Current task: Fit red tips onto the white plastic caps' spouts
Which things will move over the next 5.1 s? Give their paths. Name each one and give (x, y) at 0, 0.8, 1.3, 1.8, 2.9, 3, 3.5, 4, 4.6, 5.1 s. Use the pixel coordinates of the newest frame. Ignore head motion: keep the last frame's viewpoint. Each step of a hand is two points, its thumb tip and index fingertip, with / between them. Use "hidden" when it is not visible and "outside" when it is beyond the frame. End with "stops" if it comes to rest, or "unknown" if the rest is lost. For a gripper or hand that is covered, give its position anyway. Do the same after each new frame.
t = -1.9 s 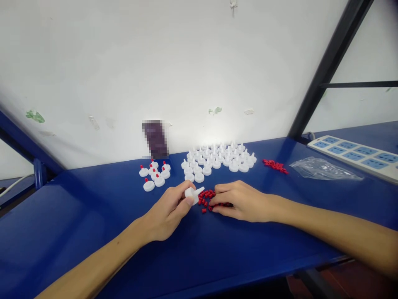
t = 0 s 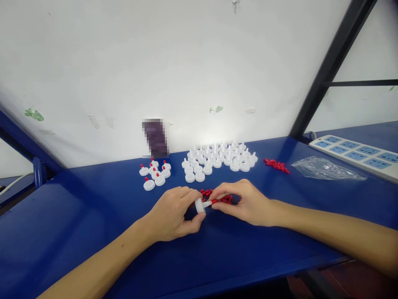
white plastic spout cap: (200, 206) (200, 211) (203, 211) (207, 215) (204, 219) (203, 219) (202, 219) (203, 211) (206, 218) (203, 229)
small red tip: (214, 201) (214, 208) (215, 207) (219, 210) (218, 215) (218, 216) (217, 216) (217, 215) (218, 215) (191, 192)
left hand: (201, 213)/(201, 206) (209, 217)/(196, 219) (210, 223)/(199, 223) (215, 227)/(206, 221) (211, 229)/(207, 226) (210, 230)/(206, 227) (211, 230)/(208, 221) (211, 224)/(208, 204) (216, 225)/(201, 212) (208, 210)/(192, 238)
right hand: (214, 208)/(210, 202) (218, 209)/(212, 208) (218, 210)/(212, 209) (218, 211)/(226, 219) (219, 220)/(219, 223) (219, 221)/(219, 223) (214, 218)/(223, 233) (214, 218)/(237, 225) (218, 218)/(226, 225) (215, 220)/(214, 214)

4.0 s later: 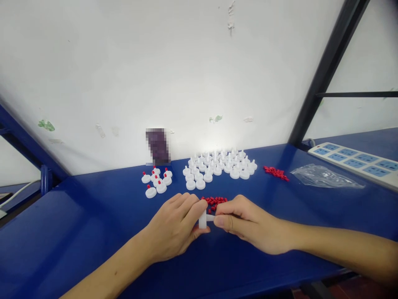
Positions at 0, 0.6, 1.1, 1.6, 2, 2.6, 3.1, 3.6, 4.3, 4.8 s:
white plastic spout cap: (203, 219) (206, 226) (203, 236) (173, 187) (175, 191) (174, 185) stops
white plastic spout cap: (200, 184) (200, 184) (200, 184) (200, 184) (200, 184) (208, 186) (201, 202) (198, 203) (199, 208) (202, 213)
small red tip: (216, 224) (217, 223) (192, 200) (177, 185) (180, 186) (173, 179) stops
small red tip: hidden hidden hidden hidden hidden hidden hidden hidden (222, 198) (214, 207)
left hand: (210, 232)/(208, 212) (215, 233)/(201, 220) (207, 218)/(192, 246) (183, 187)/(180, 185) (182, 188)/(181, 190) (189, 197)/(195, 198) (195, 205)/(200, 187) (199, 210)/(202, 200) (201, 215)/(204, 205) (204, 221)/(208, 208)
right hand: (213, 226)/(236, 233) (217, 226)/(225, 233) (214, 228)/(213, 222) (222, 183)/(214, 177) (220, 186)/(208, 180) (215, 189)/(207, 180) (214, 205)/(207, 203) (216, 200)/(210, 193) (222, 201)/(228, 204) (216, 210)/(214, 209)

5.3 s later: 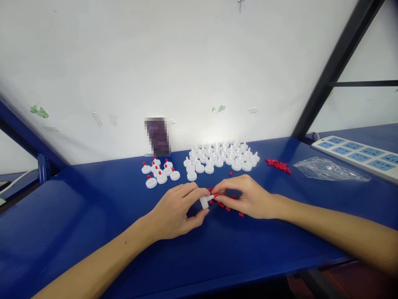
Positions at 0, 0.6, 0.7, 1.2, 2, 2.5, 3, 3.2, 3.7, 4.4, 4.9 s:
white plastic spout cap: (205, 202) (201, 207) (202, 209) (207, 215) (203, 214) (202, 224) (203, 221) (203, 220) (206, 217) stops
small red tip: (216, 195) (214, 201) (214, 201) (215, 204) (216, 208) (217, 221) (217, 216) (217, 216) (218, 211) (217, 211) (217, 208)
left hand: (205, 208)/(210, 197) (209, 214)/(209, 206) (209, 214)/(208, 210) (214, 217)/(213, 215) (211, 220)/(211, 214) (205, 223)/(208, 223) (207, 223)/(207, 221) (206, 222)/(206, 221) (215, 225)/(213, 220) (217, 224)/(213, 221) (217, 221)/(212, 218)
right hand: (217, 199)/(213, 197) (218, 204)/(213, 202) (217, 205)/(213, 205) (217, 205)/(222, 217) (219, 213)/(220, 213) (220, 215)/(219, 214) (222, 219)/(218, 217) (220, 221)/(218, 217) (223, 208)/(223, 213) (221, 212)/(229, 222) (219, 209)/(224, 221)

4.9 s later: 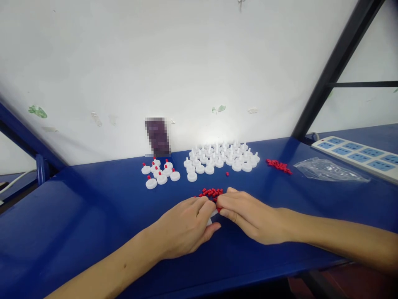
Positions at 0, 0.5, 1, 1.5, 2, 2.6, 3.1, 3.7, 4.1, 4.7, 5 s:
white plastic spout cap: (210, 220) (212, 216) (212, 217) (213, 215) (197, 204) (182, 189) (176, 185) hidden hidden hidden (182, 182)
white plastic spout cap: (192, 176) (192, 176) (192, 176) (192, 176) (192, 176) (192, 176) (192, 176) (193, 176) (198, 184) (185, 189) (190, 200)
small red tip: (219, 209) hidden hidden hidden (208, 198) (184, 181) hidden hidden hidden hidden (181, 176)
left hand: (219, 223)/(214, 220) (219, 217)/(214, 210) (218, 214)/(214, 210) (222, 219)/(218, 218) (204, 193)/(202, 205) (193, 193)/(183, 188) (185, 183)/(187, 170) (199, 193)/(200, 179) (200, 196)/(203, 189) (193, 186)/(188, 194) (203, 196)/(194, 201)
right hand: (220, 211)/(226, 223) (218, 205)/(228, 218) (220, 204)/(229, 218) (223, 212)/(234, 219) (226, 200)/(225, 198) (228, 176)/(223, 167) (231, 176)/(227, 176) (231, 178)/(236, 183) (227, 175)/(240, 185) (224, 176)/(231, 184) (220, 182)/(219, 182)

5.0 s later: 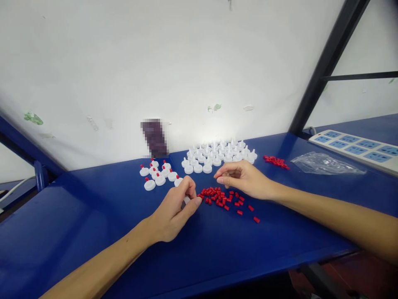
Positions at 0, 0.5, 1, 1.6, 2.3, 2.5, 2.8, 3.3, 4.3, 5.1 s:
white plastic spout cap: (186, 200) (192, 214) (201, 215) (203, 221) (200, 216) (202, 223) (204, 223) (207, 224) (204, 216) (206, 211)
small red tip: hidden hidden (212, 203) (213, 209) (215, 216) (214, 214) (214, 213) (215, 213) (217, 211) (211, 206)
left hand: (199, 196)/(190, 201) (203, 211)/(203, 209) (208, 223)/(199, 217) (208, 228)/(204, 219) (206, 216)/(206, 213) (214, 224)/(205, 219) (219, 226)/(207, 224) (221, 228)/(212, 224) (218, 224)/(209, 223) (220, 217)/(213, 214)
right hand: (216, 181)/(215, 181) (221, 202)/(215, 204) (218, 208)/(211, 207) (216, 213)/(212, 212) (217, 222)/(219, 223) (215, 218)/(217, 217) (220, 211)/(218, 214) (221, 213)/(229, 227) (220, 212)/(224, 221) (217, 205)/(229, 217)

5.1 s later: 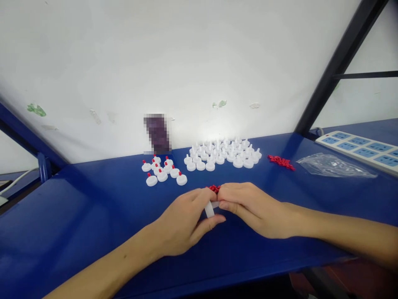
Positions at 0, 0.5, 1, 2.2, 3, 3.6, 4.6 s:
white plastic spout cap: (210, 209) (199, 206) (183, 189) (177, 184) stops
white plastic spout cap: (238, 163) (238, 163) (237, 163) (203, 199) (205, 199) (210, 209) (208, 211)
small red tip: (215, 204) (212, 201) (189, 182) (175, 178) stops
small red tip: hidden hidden hidden hidden (221, 187) (226, 203) (219, 202)
left hand: (223, 216)/(216, 213) (204, 202)/(208, 200) (190, 184)/(192, 187) (206, 206)/(209, 197) (206, 205)/(211, 196) (213, 219)/(216, 204) (213, 216)/(212, 209)
right hand: (221, 204)/(233, 217) (221, 189)/(230, 197) (234, 160)/(232, 157) (226, 190)/(221, 191) (224, 190)/(224, 190) (228, 207)/(225, 204) (222, 206)/(217, 204)

